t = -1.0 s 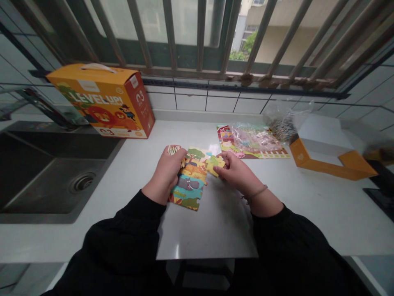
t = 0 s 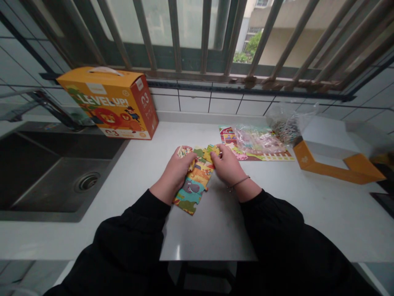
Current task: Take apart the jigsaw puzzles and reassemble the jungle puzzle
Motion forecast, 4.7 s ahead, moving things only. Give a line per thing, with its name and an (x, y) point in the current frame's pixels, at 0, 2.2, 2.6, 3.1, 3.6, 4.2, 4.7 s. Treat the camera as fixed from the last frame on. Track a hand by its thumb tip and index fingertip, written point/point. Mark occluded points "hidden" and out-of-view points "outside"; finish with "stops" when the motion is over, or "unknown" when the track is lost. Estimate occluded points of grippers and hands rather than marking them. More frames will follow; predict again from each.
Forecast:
jungle puzzle pieces: (195, 177) (197, 172) (192, 174) (192, 173) (210, 161) (206, 166) (212, 159)
left hand: (199, 155)/(192, 150) (184, 147)/(177, 146) (184, 149)/(177, 148) unknown
right hand: (212, 154)/(212, 151) (210, 156)/(211, 158) (199, 173)/(204, 166) (194, 171)/(200, 163) unknown

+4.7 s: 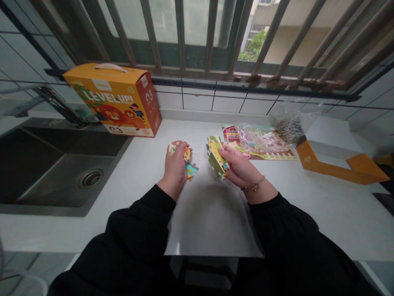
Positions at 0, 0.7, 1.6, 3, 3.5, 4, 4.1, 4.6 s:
jungle puzzle pieces: (215, 157) (196, 163) (199, 161) (200, 162) (193, 164) stops
left hand: (186, 142)/(181, 144) (185, 142)/(180, 144) (198, 143)/(199, 146) (200, 149)/(199, 148) (187, 143)/(184, 141) stops
right hand: (216, 150)/(215, 150) (201, 164)/(204, 154) (205, 157)/(202, 150) (200, 162)/(206, 156) (207, 183)/(208, 162) (206, 185)/(212, 174) (203, 184)/(208, 171) (198, 181)/(199, 162)

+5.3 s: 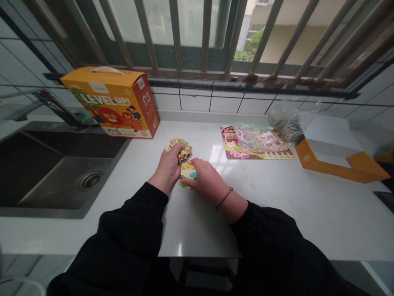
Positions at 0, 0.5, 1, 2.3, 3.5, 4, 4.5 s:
jungle puzzle pieces: (186, 163) (186, 163) (180, 151) (205, 161) (237, 139) (291, 139) (227, 195)
clear plastic bag: (256, 137) (256, 137) (256, 137) (256, 137) (256, 137) (256, 137) (208, 139)
left hand: (186, 145)/(182, 144) (185, 145)/(182, 144) (184, 146)/(182, 143) (206, 180)/(206, 149) (199, 147)/(200, 145) (197, 147)/(198, 148) (212, 165)/(208, 148)
right hand: (182, 181)/(188, 169) (181, 180)/(188, 162) (201, 173)/(204, 160) (202, 179)/(205, 151) (227, 146)/(240, 136) (284, 132)/(279, 133) (243, 218)/(217, 191)

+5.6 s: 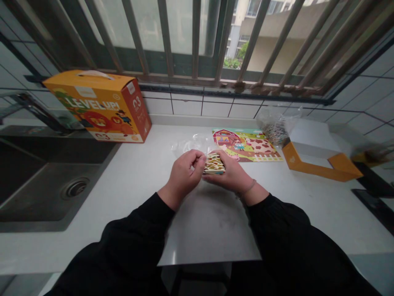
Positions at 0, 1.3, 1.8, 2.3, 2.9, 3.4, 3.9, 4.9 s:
jungle puzzle pieces: (213, 163) hidden hidden (201, 156) (187, 151) (162, 139) stops
clear plastic bag: (192, 148) (222, 171) (221, 167) (208, 160) (195, 153) (164, 142) stops
farm jigsaw puzzle: (246, 146) (246, 146) (246, 146) (246, 146) (246, 146) (247, 145) (246, 145) (221, 156)
left hand: (203, 159)/(203, 163) (233, 189)/(233, 191) (229, 185)/(229, 187) (213, 178)/(216, 177) (205, 166)/(211, 156) (176, 156)/(181, 153) (187, 158)/(189, 154) (189, 153)/(191, 156)

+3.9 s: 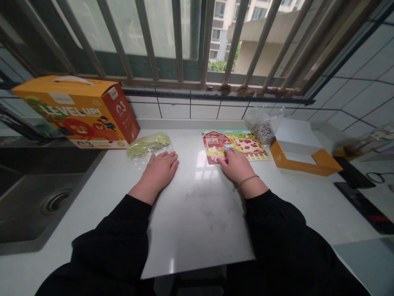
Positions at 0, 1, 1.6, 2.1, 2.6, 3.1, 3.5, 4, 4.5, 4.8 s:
jungle puzzle pieces: (148, 145) (148, 145) (148, 145) (147, 141) (154, 138) (154, 133) stops
clear plastic bag: (149, 148) (149, 148) (149, 148) (148, 145) (153, 141) (151, 135) (153, 140) stops
farm jigsaw puzzle: (235, 146) (212, 158) (205, 161) (204, 162) (204, 162) (204, 162) (204, 163) (203, 164) (206, 167) (206, 168)
left hand: (177, 162)/(180, 158) (178, 158)/(180, 160) (173, 160)/(169, 163) (168, 157)/(163, 155) (172, 152)/(169, 155) (157, 146)/(157, 145) (169, 148)/(169, 147) (173, 154)/(170, 154) (175, 155)/(171, 152) (180, 156)/(177, 153)
right hand: (221, 158)/(226, 155) (230, 159)/(239, 153) (233, 150)/(236, 152) (230, 154)/(231, 157) (231, 155)/(231, 157) (233, 152)/(235, 151) (234, 150)/(234, 147) (231, 150)/(232, 146) (229, 156)/(229, 157) (227, 150)/(227, 153)

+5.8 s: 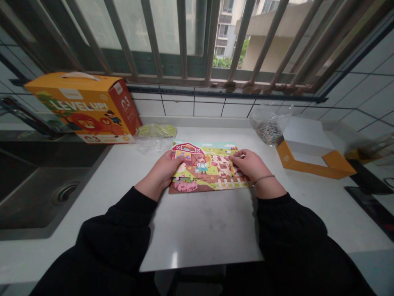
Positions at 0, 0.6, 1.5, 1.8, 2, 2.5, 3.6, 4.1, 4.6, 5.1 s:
farm jigsaw puzzle: (207, 167) (208, 169) (207, 169) (206, 168) (206, 168) (205, 160) (207, 157) (208, 158) (207, 162) (206, 161)
left hand: (189, 160)/(188, 154) (186, 159)/(183, 152) (188, 160)/(183, 154) (188, 160)/(182, 153) (190, 159)/(187, 152) (190, 155)/(187, 145) (190, 153)/(186, 142) (186, 152)/(183, 143) (185, 150)/(183, 145) (180, 144)/(180, 142)
right hand: (228, 158)/(233, 159) (220, 163)/(227, 155) (222, 162)/(224, 165) (218, 163)/(223, 158) (218, 162)/(223, 157) (223, 149)/(237, 147) (247, 138)/(247, 143) (244, 137)/(245, 139) (239, 142)/(238, 143) (242, 138)/(237, 140)

